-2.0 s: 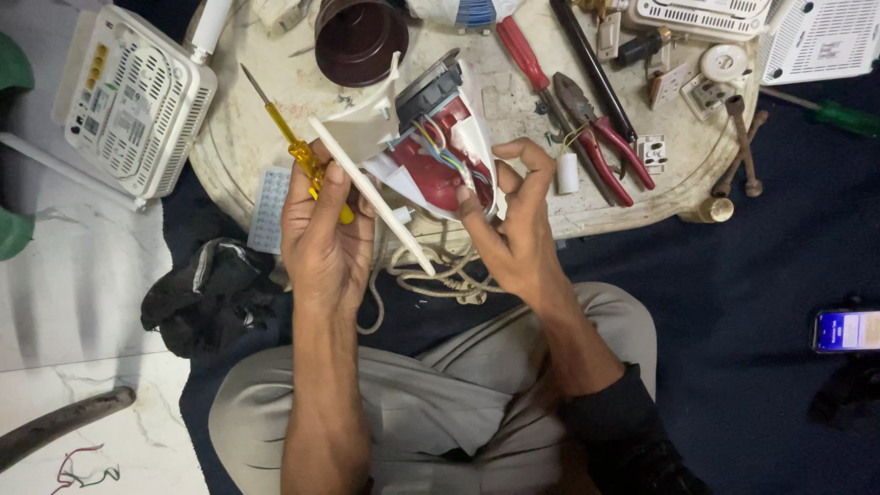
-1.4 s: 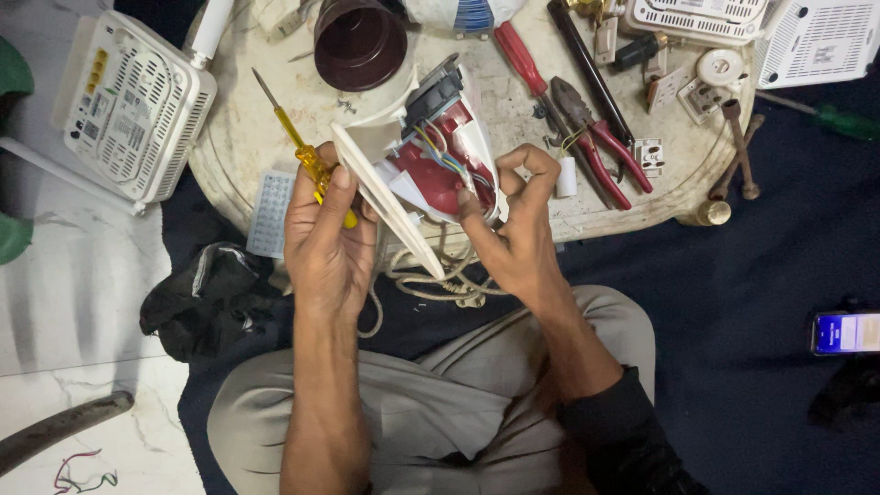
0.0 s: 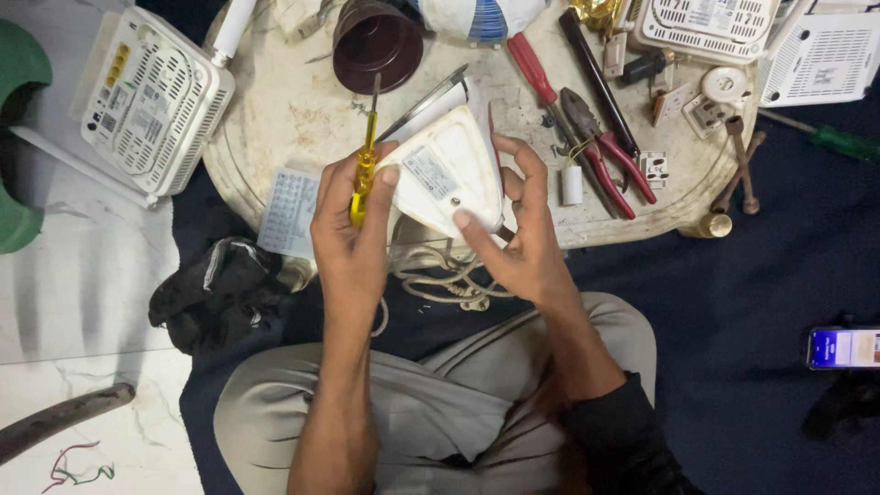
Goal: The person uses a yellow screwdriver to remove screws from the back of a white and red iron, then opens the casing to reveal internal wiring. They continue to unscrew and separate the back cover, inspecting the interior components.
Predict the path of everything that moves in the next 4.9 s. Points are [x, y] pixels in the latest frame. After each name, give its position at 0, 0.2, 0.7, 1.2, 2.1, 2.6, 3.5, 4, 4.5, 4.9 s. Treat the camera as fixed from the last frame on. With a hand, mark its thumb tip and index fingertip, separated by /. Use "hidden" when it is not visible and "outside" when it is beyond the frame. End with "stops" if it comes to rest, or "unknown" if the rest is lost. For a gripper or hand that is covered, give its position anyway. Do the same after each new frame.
yellow screwdriver: [366, 157] [371, 163] [368, 173] [337, 165] [309, 167] [352, 137] [402, 157] [398, 156] [357, 175] [443, 201]
white plastic back cover of the iron: [447, 172] [449, 175] [443, 178] [420, 166] [357, 140] [401, 148] [454, 176] [452, 176] [445, 158] [510, 103]
white and red iron: [454, 131] [453, 127] [450, 127] [454, 133] [449, 143] [487, 124] stops
left hand: [393, 178]/[388, 152] [401, 181]/[392, 148] [393, 180]/[383, 152] [366, 172]/[361, 152] [326, 169]/[330, 145] [377, 188]/[389, 159] [418, 192]/[433, 164] [417, 188]/[435, 164] [381, 185]/[368, 152] [420, 224]/[422, 159]
right hand: [455, 218]/[502, 136] [444, 237]/[499, 126] [439, 235]/[492, 123] [441, 237]/[479, 128] [427, 225]/[409, 184] [430, 247]/[417, 205] [457, 246]/[451, 220] [458, 246]/[452, 224] [496, 204]/[488, 158] [572, 158]/[545, 117]

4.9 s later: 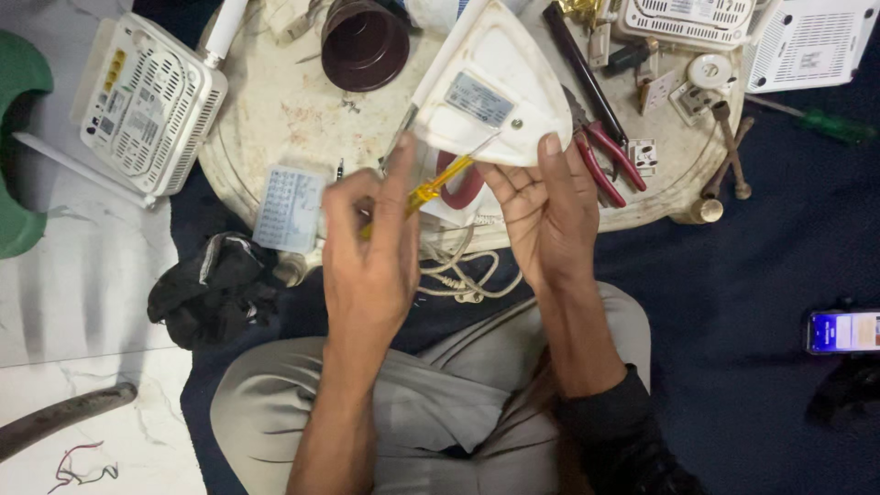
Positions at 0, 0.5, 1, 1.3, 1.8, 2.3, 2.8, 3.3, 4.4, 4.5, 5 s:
yellow screwdriver: [429, 187] [463, 183] [466, 172] [464, 167] [452, 178] [443, 190] [464, 188] [464, 184] [451, 190] [462, 185] [454, 190]
white plastic back cover of the iron: [492, 91] [499, 87] [487, 92] [480, 96] [473, 103] [466, 133] [462, 164] [449, 168] [469, 138] [471, 130] [487, 115]
left hand: [408, 212]/[406, 145] [439, 214]/[458, 159] [439, 218]/[454, 154] [433, 232]/[451, 155] [453, 201]/[438, 160] [458, 203]/[434, 173] [458, 238]/[452, 194] [449, 236]/[448, 188] [442, 188]/[448, 205] [457, 194]/[445, 193] [442, 197]/[454, 205]
right hand: [554, 142]/[527, 104] [561, 133]/[533, 97] [538, 141]/[517, 112] [528, 145]/[519, 102] [514, 149]/[502, 113] [513, 146]/[492, 126] [526, 131]/[484, 141] [499, 145]/[464, 147] [486, 158]/[485, 132] [494, 153]/[489, 129] [479, 174]/[484, 126]

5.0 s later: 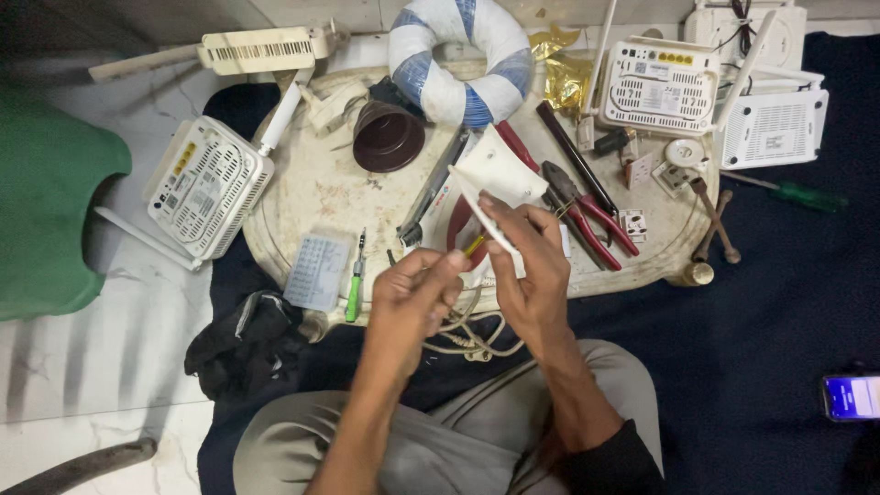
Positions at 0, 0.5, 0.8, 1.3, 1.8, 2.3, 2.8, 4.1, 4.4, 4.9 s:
yellow screwdriver: [467, 253] [444, 275] [468, 261] [458, 269] [471, 256] [461, 275] [458, 297] [474, 268] [473, 266] [472, 256]
white plastic back cover of the iron: [492, 193] [497, 188] [491, 218] [481, 192] [487, 187] [513, 190] [500, 204] [501, 202] [481, 209] [485, 200]
left hand: [458, 259]/[467, 266] [461, 277]/[449, 258] [463, 277]/[454, 252] [466, 279]/[455, 262] [473, 274]/[457, 256] [461, 280]/[464, 271] [451, 268]/[469, 293] [454, 277]/[459, 287] [460, 274]/[465, 279] [469, 274]/[468, 261]
right hand: [488, 238]/[490, 201] [495, 249]/[503, 223] [514, 244]/[528, 204] [507, 243]/[496, 206] [513, 234]/[509, 195] [506, 256]/[502, 239] [485, 273]/[491, 254] [507, 250]/[536, 223] [497, 244]/[518, 215] [499, 242]/[519, 210]

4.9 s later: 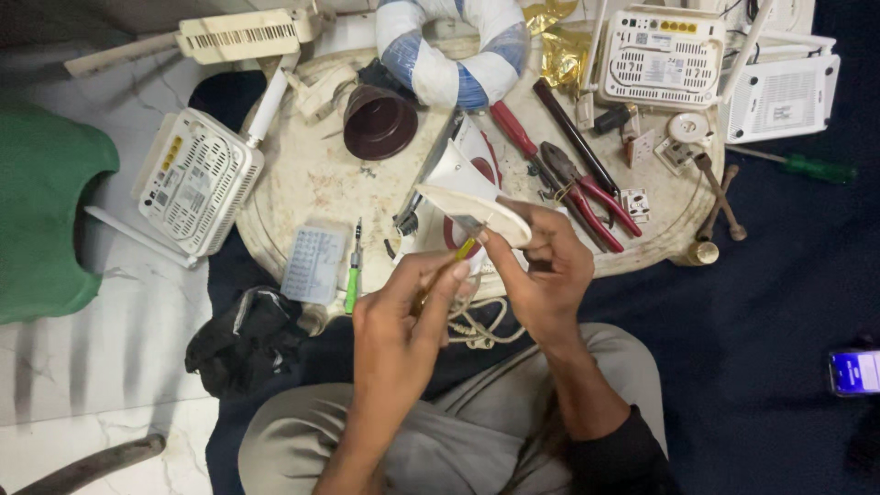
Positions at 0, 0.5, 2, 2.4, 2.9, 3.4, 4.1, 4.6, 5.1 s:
yellow screwdriver: [458, 256] [448, 272] [463, 261] [457, 260] [459, 258] [449, 266] [451, 255] stops
left hand: [455, 275]/[455, 261] [465, 278]/[448, 267] [448, 273]/[454, 282] [443, 277]/[446, 270] [453, 272]/[443, 270] [456, 270]/[440, 266] stops
right hand: [488, 239]/[506, 206] [487, 237]/[507, 209] [498, 237]/[524, 202] [489, 239]/[518, 203] [492, 233]/[520, 195] [488, 235]/[510, 202] stops

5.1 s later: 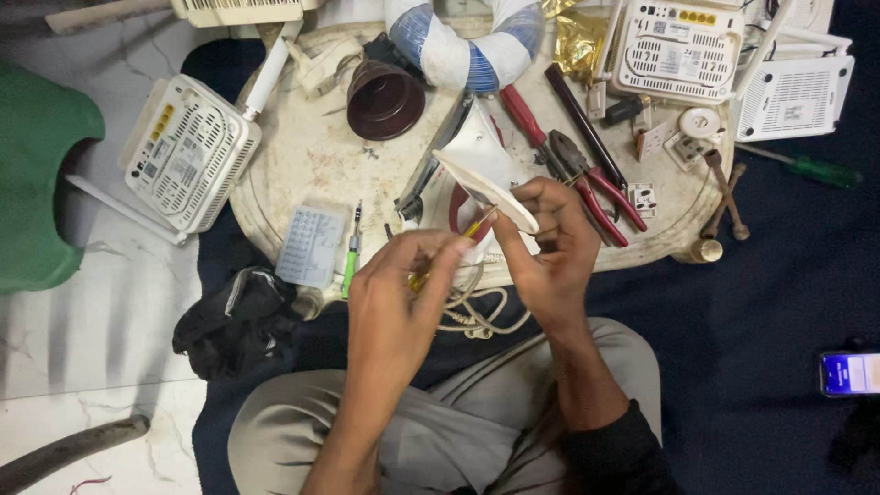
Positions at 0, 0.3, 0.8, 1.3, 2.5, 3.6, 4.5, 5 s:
yellow screwdriver: [465, 238] [468, 234] [465, 247] [463, 253] [462, 251] [464, 227] [426, 249] [427, 262]
white plastic back cover of the iron: [484, 179] [486, 184] [493, 191] [496, 194] [497, 191] [507, 191] [477, 181] [473, 188]
left hand: [464, 252]/[445, 245] [462, 249]/[450, 252] [473, 250]/[457, 243] [484, 255]/[452, 242] [481, 253]/[454, 241] [461, 243]/[460, 246] [424, 222]/[444, 204] [413, 220]/[433, 199]
right hand: [498, 217]/[520, 190] [499, 215]/[519, 189] [498, 213]/[526, 188] [498, 213]/[526, 194] [499, 209]/[524, 186] [508, 204]/[535, 173] [482, 230]/[487, 212] [477, 236]/[474, 216]

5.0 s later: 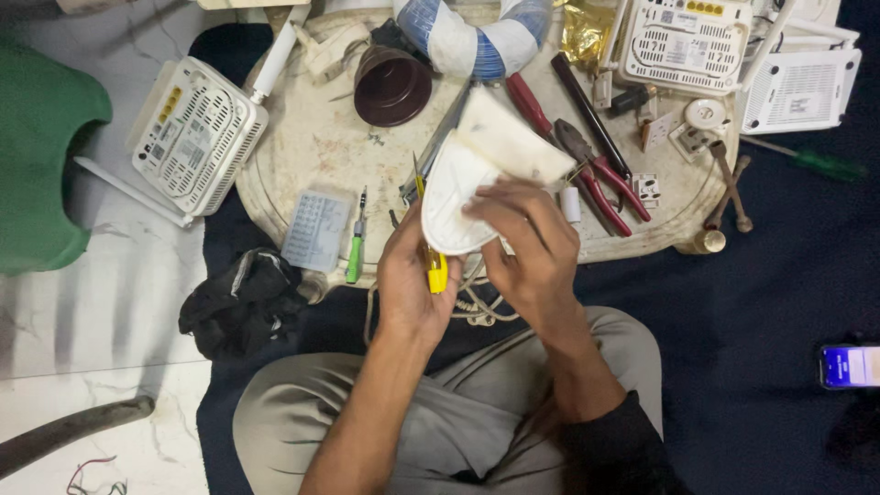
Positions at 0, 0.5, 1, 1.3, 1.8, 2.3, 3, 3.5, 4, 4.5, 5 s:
yellow screwdriver: [432, 250] [424, 235] [449, 213] [469, 219] [476, 218] [478, 213] [471, 220] [479, 214] [474, 220] stops
white plastic back cover of the iron: [478, 176] [481, 169] [501, 171] [516, 166] stops
left hand: [418, 208]/[438, 187] [421, 203]/[441, 186] [459, 228]/[449, 168] [471, 234]/[466, 205] [476, 235]/[472, 206] [471, 235]/[468, 206] [481, 230]/[464, 209] [481, 228]/[477, 224] [486, 229]/[470, 215] stops
right hand: [482, 223]/[480, 201] [481, 215]/[484, 194] [507, 193]/[523, 151] [517, 189]/[530, 153] [519, 189]/[534, 150] [517, 190]/[531, 156] [517, 190]/[539, 153] [517, 190]/[536, 156] [518, 190]/[539, 154] [518, 189]/[539, 153] [519, 190]/[536, 159]

